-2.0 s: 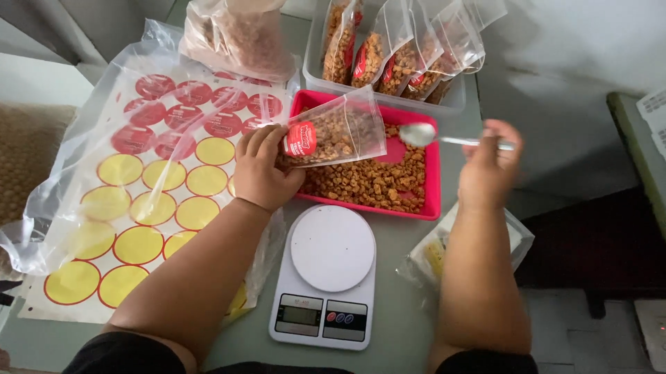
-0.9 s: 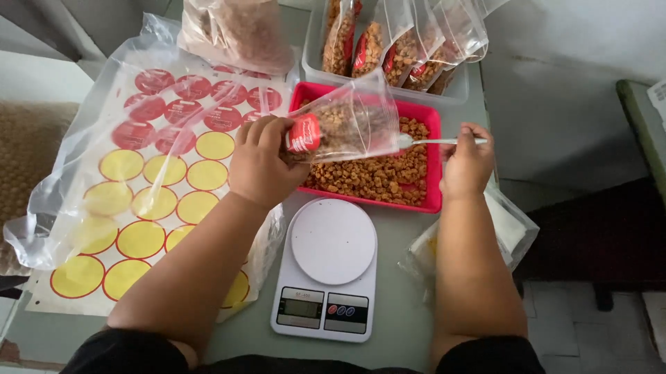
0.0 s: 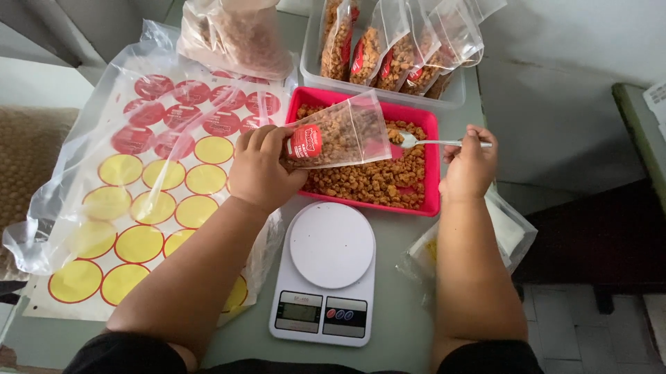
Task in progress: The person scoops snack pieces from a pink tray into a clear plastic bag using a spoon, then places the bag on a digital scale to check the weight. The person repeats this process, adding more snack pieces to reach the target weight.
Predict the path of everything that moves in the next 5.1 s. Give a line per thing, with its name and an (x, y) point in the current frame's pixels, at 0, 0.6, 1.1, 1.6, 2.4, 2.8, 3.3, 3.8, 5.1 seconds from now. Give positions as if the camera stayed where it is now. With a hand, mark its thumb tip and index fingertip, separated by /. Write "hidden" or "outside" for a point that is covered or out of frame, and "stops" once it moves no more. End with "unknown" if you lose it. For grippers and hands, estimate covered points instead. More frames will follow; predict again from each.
metal spoon: (441, 142) (400, 153) (405, 148) (431, 143) (450, 138) (417, 146) (393, 153) (411, 145) (456, 134)
right hand: (472, 133)/(472, 129) (437, 148)/(430, 145) (425, 138)/(423, 132) (460, 133)/(459, 130) (482, 129)/(483, 126) (453, 137)/(453, 132) (412, 139)/(410, 137) (444, 134)/(444, 136) (495, 128)/(491, 125)

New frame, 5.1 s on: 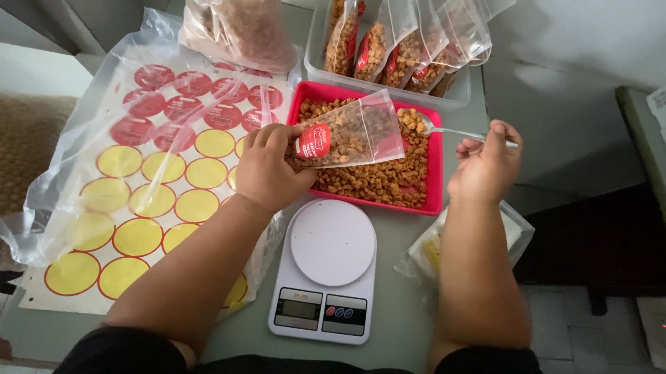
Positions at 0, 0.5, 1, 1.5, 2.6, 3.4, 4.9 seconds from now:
clear zip pouch with red label: (348, 134) (353, 139) (312, 116) (327, 135) (370, 198) (283, 196) (343, 243)
metal spoon: (461, 133) (439, 136) (496, 114) hidden hidden hidden hidden
left hand: (312, 171)/(297, 134) (317, 177)/(303, 140) (307, 163)/(305, 129) (332, 192)/(322, 142) (368, 248)/(331, 171) (290, 243)/(269, 192) (321, 264)/(307, 221)
right hand: (501, 128)/(496, 125) (481, 132)/(477, 125) (548, 145)/(538, 128) (337, 211)/(361, 169) (366, 291)/(386, 280) (347, 304)/(381, 307) (399, 236)/(378, 232)

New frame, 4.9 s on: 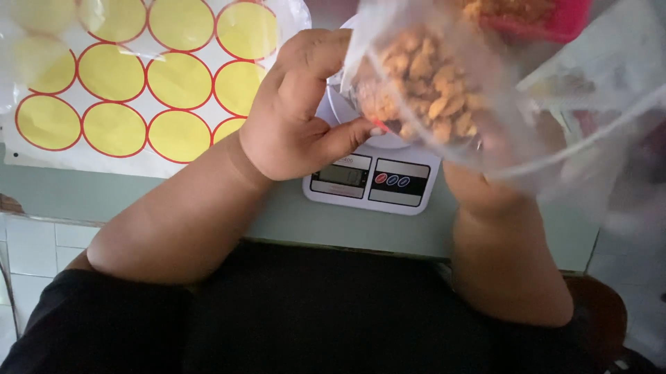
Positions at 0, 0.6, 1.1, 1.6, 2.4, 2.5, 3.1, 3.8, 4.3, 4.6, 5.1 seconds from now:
clear zip pouch with red label: (429, 88) (358, 37) (361, 48) (398, 48) (438, 54) (435, 55) (453, 36) stops
left hand: (378, 124)/(360, 46) (338, 101)/(318, 17) (340, 115)/(328, 36) (348, 131)/(351, 58) (379, 108)/(375, 49) (379, 104)/(375, 53) (367, 116)/(359, 11) (344, 93)/(344, 12) (354, 95)/(345, 19) (365, 98)/(347, 26) (368, 93)/(354, 32)
right hand: (501, 83)/(473, 73) (411, 178)/(442, 193) (410, 184)/(429, 199) (437, 133)/(448, 126) (458, 99)/(471, 122) (455, 95)/(465, 120) (507, 113)/(526, 145) (496, 105)/(515, 150) (475, 105)/(489, 147) (466, 107)/(478, 142) (474, 105)/(485, 141)

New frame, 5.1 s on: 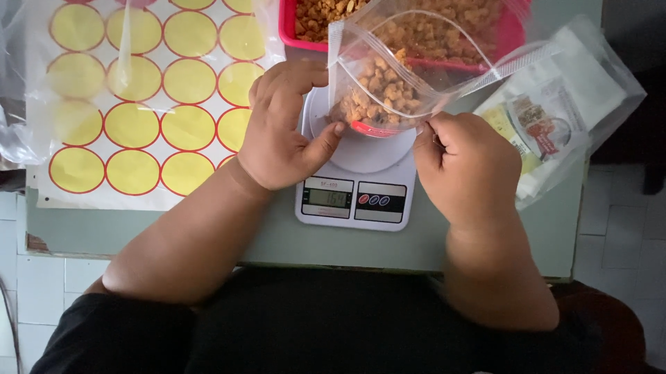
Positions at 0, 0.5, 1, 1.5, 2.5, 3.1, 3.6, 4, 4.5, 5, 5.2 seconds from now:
clear zip pouch with red label: (401, 75) (401, 75) (401, 75) (400, 70) (293, 1) outside outside outside (349, 14) (356, 27) (342, 3)
left hand: (340, 124)/(324, 79) (340, 123)/(326, 79) (336, 111)/(323, 80) (325, 105)/(326, 101) (318, 123)/(253, 31) (306, 96)/(245, 4) (305, 99)/(253, 11) (306, 95)/(255, 11) (302, 104)/(265, 15) (303, 114)/(270, 24) (303, 104)/(261, 10)
right hand: (433, 127)/(446, 157) (431, 129)/(447, 157) (430, 127)/(441, 156) (418, 119)/(433, 144) (377, 102)/(363, 95) outside outside outside outside outside outside

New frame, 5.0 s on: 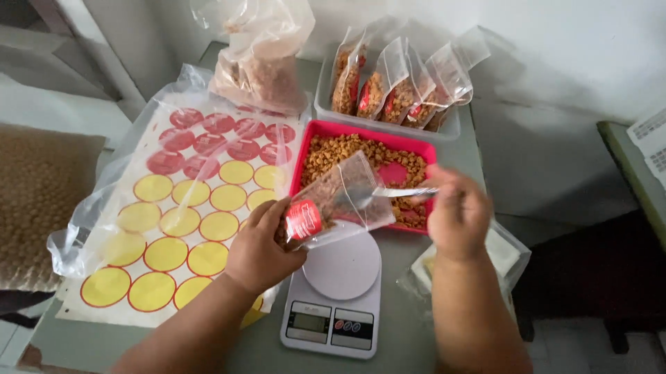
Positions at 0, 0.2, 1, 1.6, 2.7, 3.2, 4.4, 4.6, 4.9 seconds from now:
clear zip pouch with red label: (337, 205) (329, 192) (335, 174) (330, 182) (335, 173) (336, 173) (340, 169) stops
metal spoon: (393, 193) (432, 161) (419, 176) (417, 182) (426, 171) (405, 180) (429, 174) (428, 174) (435, 170)
left hand: (299, 253)/(286, 200) (301, 247)/(282, 192) (304, 222)/(284, 169) (303, 228)/(285, 178) (303, 217)/(287, 173) (310, 212)/(287, 168) (310, 208)/(292, 174) (312, 210)/(293, 174) (314, 211)/(298, 175)
right hand: (456, 179)/(441, 164) (461, 159)/(451, 162) (449, 168)/(440, 167) (451, 168)/(441, 168) (455, 163)/(454, 155) (436, 167)/(428, 163) (469, 165)/(460, 160) (468, 167)/(460, 162) (478, 162)/(468, 158)

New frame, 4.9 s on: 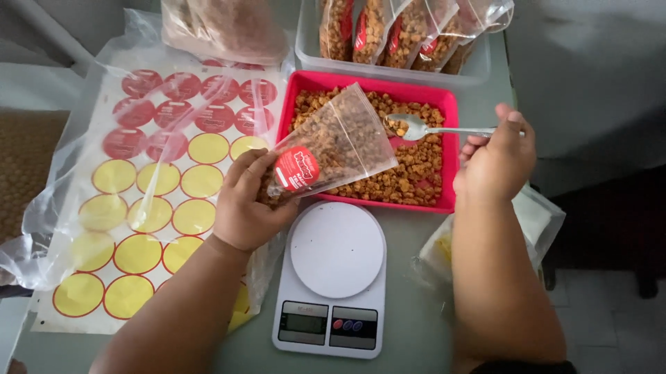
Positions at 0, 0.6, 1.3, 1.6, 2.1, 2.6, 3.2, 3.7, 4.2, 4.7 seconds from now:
metal spoon: (454, 130) (440, 141) (441, 136) (443, 136) (414, 136) (433, 138) (400, 149) (415, 140) (421, 138) (432, 129)
right hand: (515, 119)/(500, 111) (483, 121)/(475, 114) (491, 123)/(479, 118) (496, 124)/(484, 119) (478, 119)/(460, 112) (475, 121)/(470, 111) (413, 137)/(408, 129) (449, 124)/(444, 123) (459, 126)/(453, 119) (480, 122)/(472, 117)

